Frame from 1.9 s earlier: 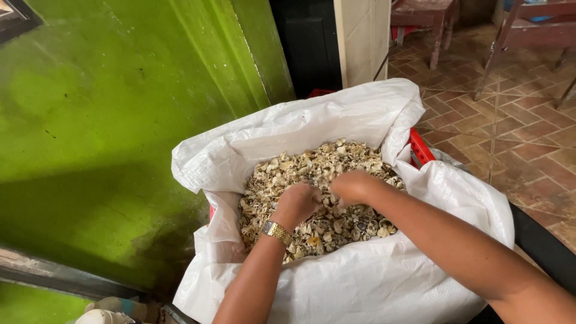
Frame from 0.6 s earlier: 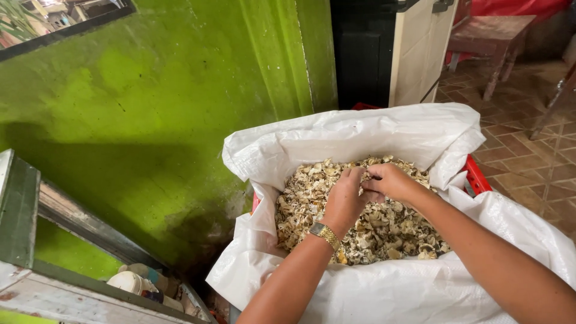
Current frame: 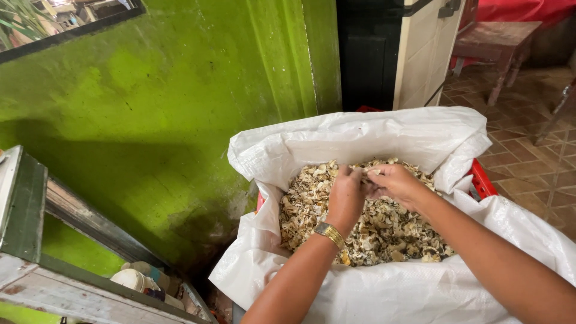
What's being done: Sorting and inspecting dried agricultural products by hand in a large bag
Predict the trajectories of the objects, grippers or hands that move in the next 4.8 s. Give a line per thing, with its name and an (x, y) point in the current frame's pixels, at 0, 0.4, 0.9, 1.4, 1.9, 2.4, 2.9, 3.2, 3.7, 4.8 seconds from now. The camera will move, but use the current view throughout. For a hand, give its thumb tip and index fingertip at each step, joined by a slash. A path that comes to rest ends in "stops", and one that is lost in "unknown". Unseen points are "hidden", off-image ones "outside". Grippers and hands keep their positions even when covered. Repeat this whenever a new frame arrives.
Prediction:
handful of dried beige pieces: (365, 176) (361, 183) (359, 171) (365, 171) (359, 169) stops
left hand: (372, 190)/(364, 178) (362, 178)/(362, 178) (352, 171)/(357, 186) (359, 169)/(367, 189) (351, 166)/(361, 187) (346, 164)/(356, 186) (352, 169)/(358, 184) (360, 171)/(361, 177) (357, 170)/(358, 182) (354, 167)/(358, 187)
right hand: (369, 176)/(362, 176) (364, 175)/(364, 179) (354, 172)/(354, 165) (361, 167)/(363, 173) (361, 167)/(365, 177) (356, 170)/(355, 173) (358, 169)/(354, 166) (362, 166)/(364, 169) (360, 164)/(370, 172) (358, 169)/(360, 171)

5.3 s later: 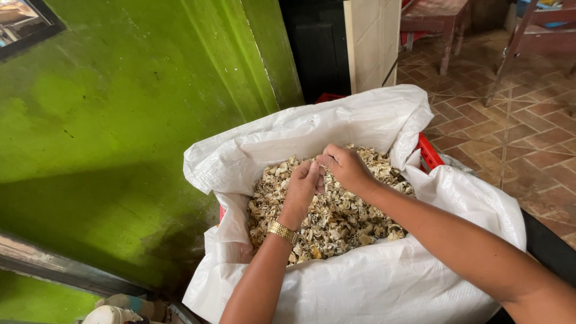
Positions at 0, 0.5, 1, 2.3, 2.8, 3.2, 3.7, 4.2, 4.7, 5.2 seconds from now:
handful of dried beige pieces: (319, 163) (316, 162) (318, 161) (316, 162) (314, 164) (318, 167) (294, 159) hidden hidden hidden
left hand: (314, 161)/(324, 175) (312, 158)/(316, 165) (316, 163)/(323, 166) (307, 158)/(319, 169) (312, 166)/(318, 164) (318, 166)/(322, 169) (292, 162)/(299, 165) (306, 174)/(304, 167) (331, 173)/(320, 155) (334, 171)/(320, 154)
right hand: (319, 157)/(325, 165) (320, 160)/(321, 159) (319, 152)/(325, 169) (326, 153)/(331, 167) (326, 163)/(319, 154) (319, 161)/(316, 154) (336, 248)/(330, 238) (357, 244)/(346, 231) (321, 158)/(321, 157) (322, 153)/(318, 162)

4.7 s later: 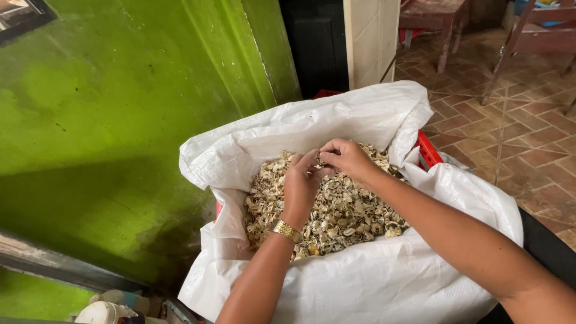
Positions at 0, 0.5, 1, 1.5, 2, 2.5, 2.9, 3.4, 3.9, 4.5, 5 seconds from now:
left hand: (330, 169)/(319, 151) (333, 167)/(320, 150) (335, 166)/(320, 151) (315, 158)/(311, 160) (314, 157)/(316, 164) (316, 161)/(313, 161) (310, 158)/(315, 172) (313, 160)/(322, 171) (309, 154)/(322, 166) (325, 170)/(314, 162) (316, 164)/(312, 174)
right hand: (320, 154)/(320, 153) (321, 149)/(317, 158) (320, 150)/(323, 159) (318, 157)/(310, 154) (314, 158)/(314, 160) (320, 155)/(317, 163) (315, 160)/(314, 154) (316, 157)/(317, 161) (312, 167)/(309, 158) (317, 158)/(310, 148) (316, 155)/(309, 154)

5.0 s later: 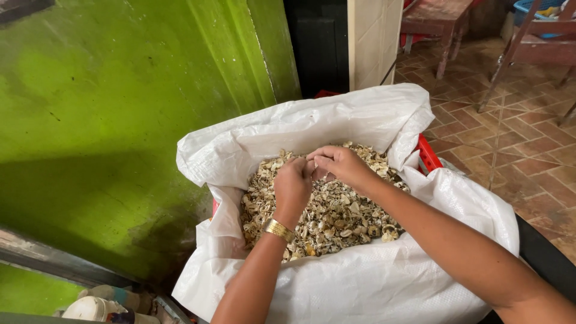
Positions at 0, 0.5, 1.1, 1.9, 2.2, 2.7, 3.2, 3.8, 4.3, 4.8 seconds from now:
small clump of dried beige pieces: (313, 166) (309, 166) (312, 167) (315, 166) (311, 164) (311, 165) (313, 164) (310, 163) (302, 172) (303, 189)
left hand: (315, 166)/(311, 176) (308, 161)/(317, 173) (309, 159)/(323, 173) (308, 157)/(318, 170) (301, 155)/(319, 174) (317, 165)/(316, 157) (321, 167)/(318, 153) (308, 162)/(308, 163) (299, 171)/(298, 185) (298, 192)/(285, 204)
right hand: (316, 157)/(309, 156) (312, 166)/(307, 160) (311, 168)/(309, 163) (309, 171)/(306, 161) (315, 160)/(320, 170) (321, 157)/(317, 171) (322, 157)/(320, 167) (316, 163)/(313, 166) (307, 162)/(315, 177) (313, 186)/(316, 192)

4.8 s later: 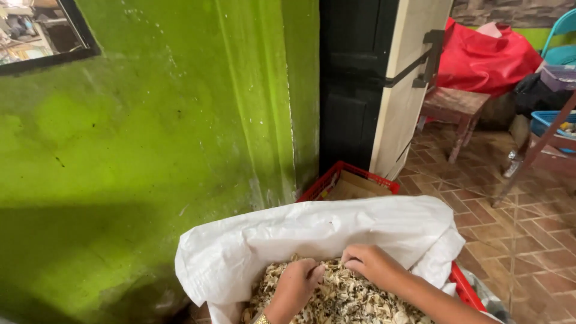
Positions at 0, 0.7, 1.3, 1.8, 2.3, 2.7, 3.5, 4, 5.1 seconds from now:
small clump of dried beige pieces: (331, 266) (323, 251) (321, 228) hidden hidden hidden hidden hidden hidden
left hand: (324, 267)/(310, 283) (320, 249)/(322, 261) (315, 226)/(311, 237) (309, 216)/(301, 231) (333, 225)/(334, 236) (328, 244)/(325, 243) (328, 232)/(326, 233) (333, 243)/(332, 243) (350, 240)/(341, 230)
right hand: (344, 265)/(347, 273) (325, 250)/(340, 257) (332, 237)/(326, 240) (333, 238)/(332, 241) (338, 225)/(334, 227) (335, 235)/(333, 216) (332, 234)/(321, 219) (331, 223)/(335, 208) (330, 224)/(340, 208)

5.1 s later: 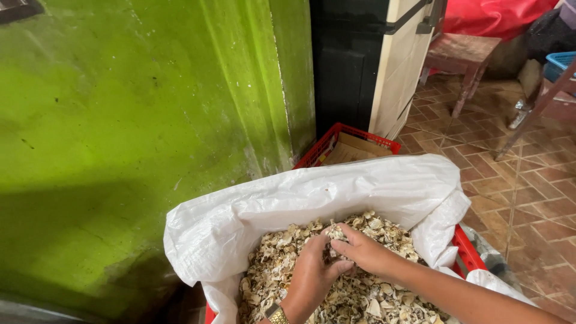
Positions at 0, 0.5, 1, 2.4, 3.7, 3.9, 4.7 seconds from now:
large handful of dried beige flakes: (335, 238) (328, 240) (327, 245) (312, 238) (329, 246) stops
left hand: (352, 261)/(342, 249) (316, 243)/(318, 254) (325, 234)/(343, 251) (318, 233)/(306, 257) (331, 255)/(329, 237) (323, 252)/(323, 237) (330, 251)/(339, 254)
right hand: (331, 243)/(340, 223) (332, 248)/(319, 232) (333, 245)/(326, 246) outside (326, 248)/(319, 262) (327, 244)/(313, 256) (332, 246)/(325, 241)

